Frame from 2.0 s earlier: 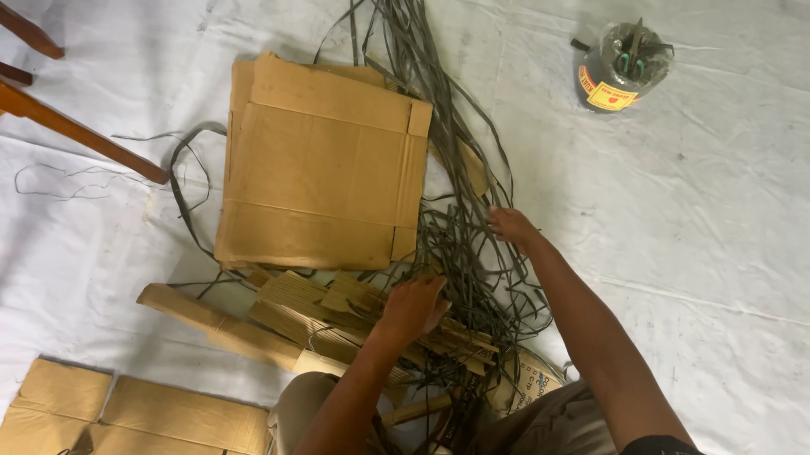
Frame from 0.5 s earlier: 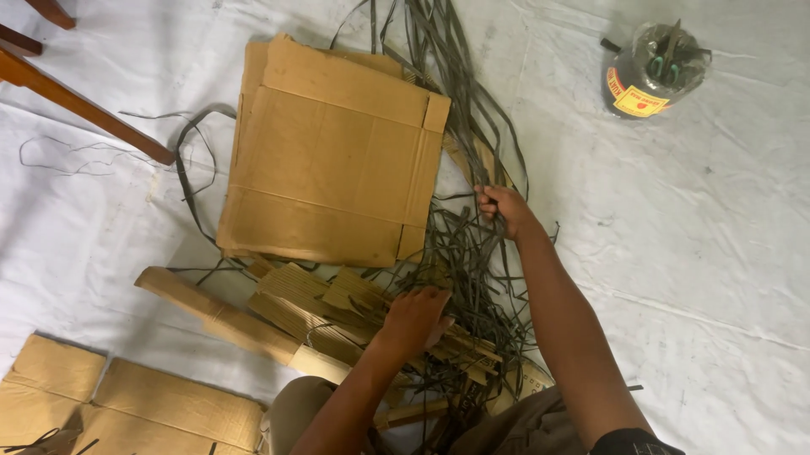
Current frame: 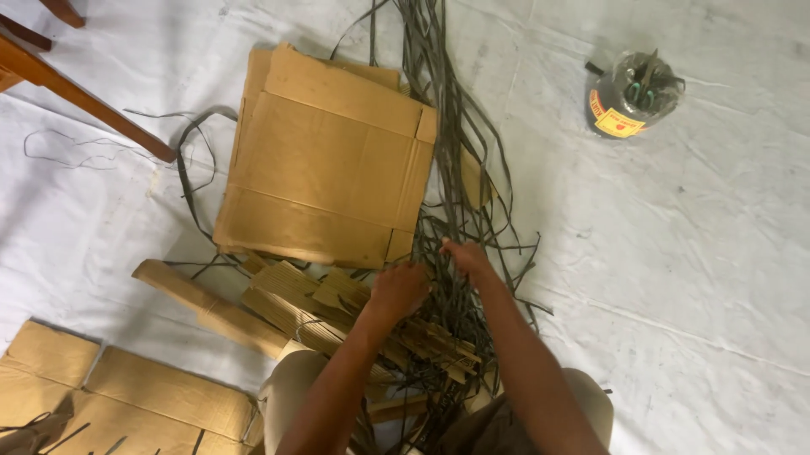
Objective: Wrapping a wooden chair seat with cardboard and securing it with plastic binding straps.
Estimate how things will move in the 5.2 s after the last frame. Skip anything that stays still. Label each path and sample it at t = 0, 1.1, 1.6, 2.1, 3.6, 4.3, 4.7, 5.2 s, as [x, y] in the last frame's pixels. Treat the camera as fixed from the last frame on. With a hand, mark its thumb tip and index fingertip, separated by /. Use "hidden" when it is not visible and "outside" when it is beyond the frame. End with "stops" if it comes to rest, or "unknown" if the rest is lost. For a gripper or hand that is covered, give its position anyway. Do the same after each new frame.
bunch of black plastic straps: [452, 240] [401, 343] outside outside hidden outside outside outside
left hand: [424, 286]/[416, 276] outside unknown
right hand: [445, 236]/[443, 253] outside unknown

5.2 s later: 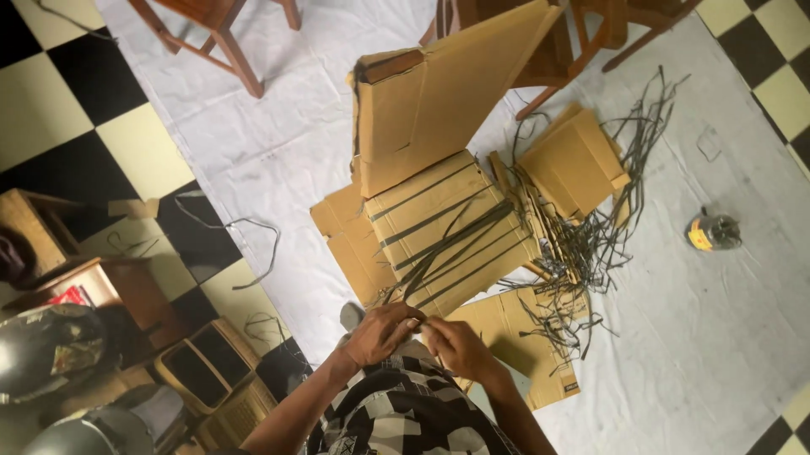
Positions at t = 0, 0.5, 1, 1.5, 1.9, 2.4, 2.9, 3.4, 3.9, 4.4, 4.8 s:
single black plastic strap: [420, 322] [478, 270] [408, 264] [392, 202] [407, 135] [412, 71] outside outside outside [434, 15] [429, 33]
left hand: [411, 319]/[421, 320] [412, 298]/[411, 299] [400, 265]/[399, 268] [348, 202]/[346, 214] [356, 149]/[358, 166] [377, 48]/[385, 57] outside outside outside/[434, 3] [353, 19]/[366, 31] [348, 38]/[353, 47]
right hand: [429, 332]/[424, 337] [523, 294]/[529, 279] [415, 275]/[409, 276] [443, 206]/[429, 210] [423, 165]/[411, 167] [450, 105]/[440, 112] [499, 27]/[486, 39] outside/[489, 3] [434, 11]/[440, 14] [390, 49]/[399, 42] [373, 76]/[381, 68]

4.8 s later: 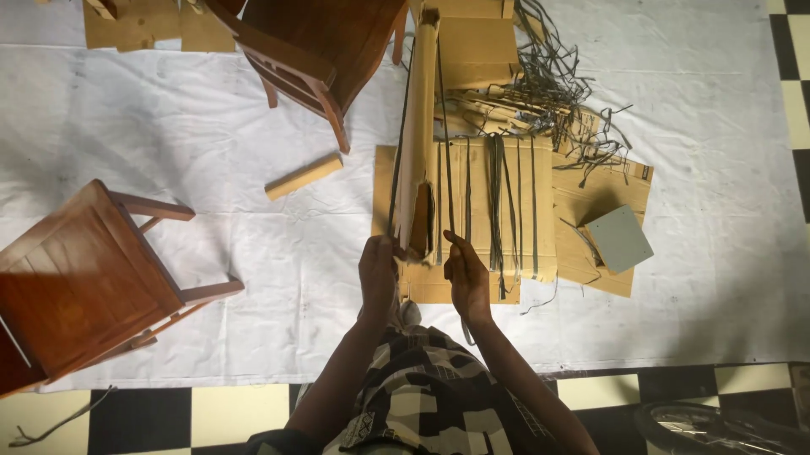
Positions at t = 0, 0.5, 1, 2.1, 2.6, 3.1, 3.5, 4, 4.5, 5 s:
single black plastic strap: [447, 158] [464, 175] [459, 183] [442, 264] [431, 270] [442, 281] [432, 251] [448, 252] [448, 263] [449, 273]
left hand: [385, 236]/[396, 238] [419, 240]/[422, 221] [430, 256]/[423, 233] [432, 258]/[421, 266] [425, 275]/[440, 279] [431, 273]/[449, 274] [438, 277]/[445, 275] [436, 280]/[442, 268] [439, 262]/[447, 267] [445, 262]/[451, 268]
right hand: [455, 247]/[444, 229] [446, 244]/[449, 236] [443, 246]/[448, 241] [444, 303]/[433, 293] [441, 307]/[432, 300] [453, 305]/[451, 298] [432, 259]/[435, 248] [453, 262]/[447, 255] [460, 287]/[453, 279] [469, 317]/[462, 310]

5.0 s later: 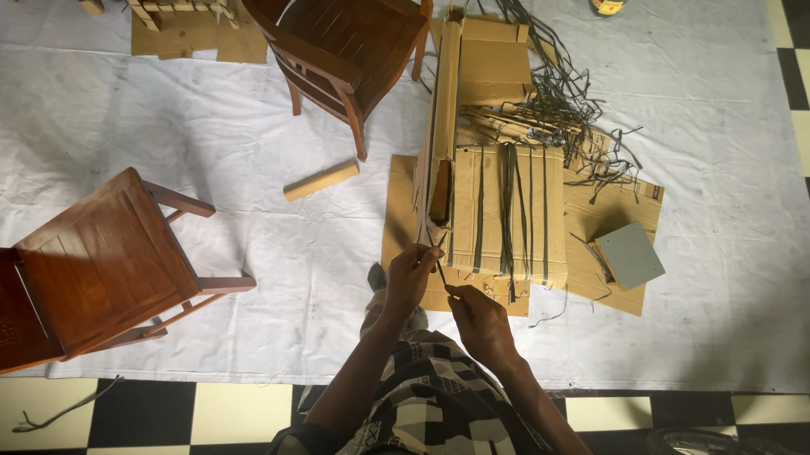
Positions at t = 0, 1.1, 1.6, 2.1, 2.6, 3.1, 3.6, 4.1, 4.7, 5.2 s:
single black plastic strap: [438, 259] [429, 252] [427, 232] [426, 247] [424, 245] [428, 240] [427, 247] [422, 249] [422, 240] [422, 252]
left hand: [435, 250]/[441, 257] [429, 236]/[432, 239] [422, 237]/[429, 246] [420, 253]/[422, 260] [405, 222]/[425, 232] [400, 217]/[429, 235] [427, 253]/[423, 262] [382, 239]/[395, 259] [361, 203]/[370, 223] [366, 200]/[372, 221]
right hand: [455, 299]/[449, 292] [434, 281]/[439, 265] [431, 243]/[434, 241] [431, 248]/[426, 239] [427, 249]/[427, 249] [432, 242]/[435, 252] [431, 250]/[434, 261] [434, 250]/[434, 257] [442, 259]/[433, 250] [447, 274]/[436, 267]

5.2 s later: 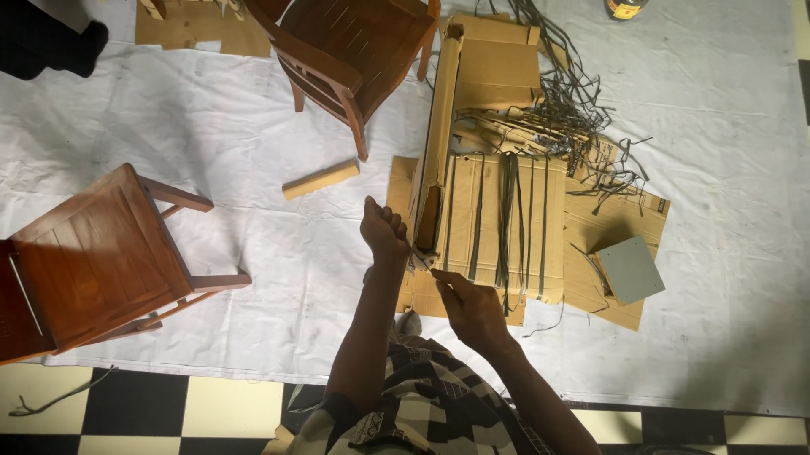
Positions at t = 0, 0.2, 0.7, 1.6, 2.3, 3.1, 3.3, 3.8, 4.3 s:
left hand: [366, 199]/[371, 222] [366, 199]/[370, 222] [400, 244]/[402, 244] [417, 261]/[409, 253] [417, 279]/[407, 261] [403, 289]/[402, 286] [401, 293]/[401, 291] [399, 294]/[400, 288] [425, 266]/[428, 268]
right hand: [444, 286]/[433, 277] [444, 295]/[431, 285] [450, 284]/[442, 276] [443, 277]/[435, 269] [421, 275]/[418, 268] [423, 278]/[424, 273] [426, 274]/[423, 272] [428, 278]/[419, 271] [430, 274]/[427, 270]

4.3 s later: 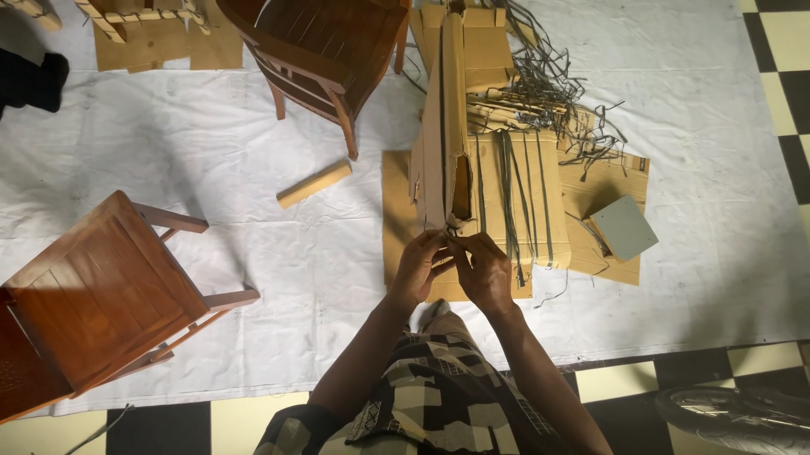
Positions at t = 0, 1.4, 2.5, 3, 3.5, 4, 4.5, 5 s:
single black plastic strap: [449, 235] [445, 231] [441, 235] [435, 239] [427, 236] stops
left hand: [448, 236]/[450, 239] [421, 226]/[418, 227] [431, 233]/[435, 251] [442, 252]/[429, 252] [452, 229]/[419, 193] [452, 238]/[417, 195] [437, 251]/[415, 220] [422, 273]/[417, 272]
right hand: [455, 242]/[452, 239] [467, 242]/[469, 243] [449, 239]/[444, 229] [450, 241]/[447, 229] [433, 253]/[432, 252] [444, 295]/[443, 299] stops

